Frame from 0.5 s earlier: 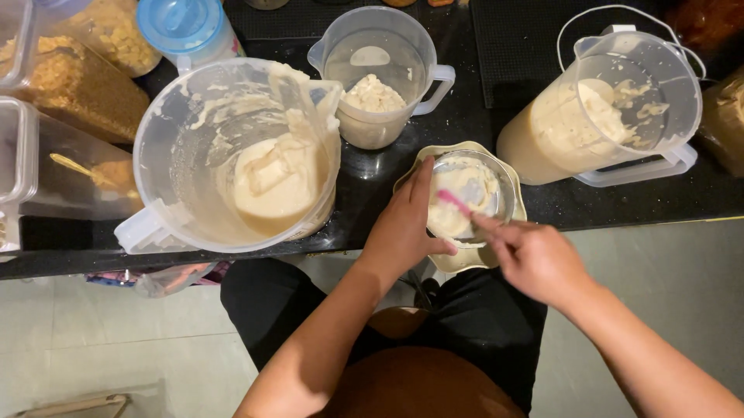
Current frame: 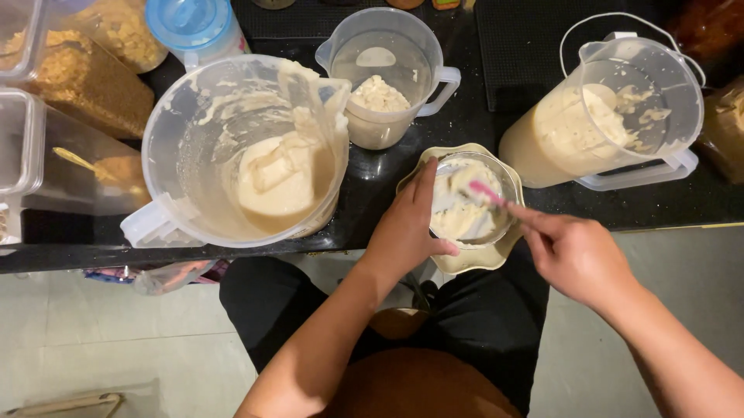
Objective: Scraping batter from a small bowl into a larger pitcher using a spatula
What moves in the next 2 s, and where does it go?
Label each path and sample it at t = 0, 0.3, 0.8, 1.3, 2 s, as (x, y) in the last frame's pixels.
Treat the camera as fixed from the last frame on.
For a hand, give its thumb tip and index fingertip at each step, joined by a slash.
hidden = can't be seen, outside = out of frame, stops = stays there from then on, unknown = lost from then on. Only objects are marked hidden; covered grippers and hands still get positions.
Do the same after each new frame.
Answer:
pink spatula: (491, 195) (498, 189) (508, 195) (493, 238) (465, 235)
right hand: (522, 240)/(497, 213) (524, 235)/(499, 204) (542, 223)/(514, 207) (521, 238)/(496, 236) (507, 259)/(480, 235)

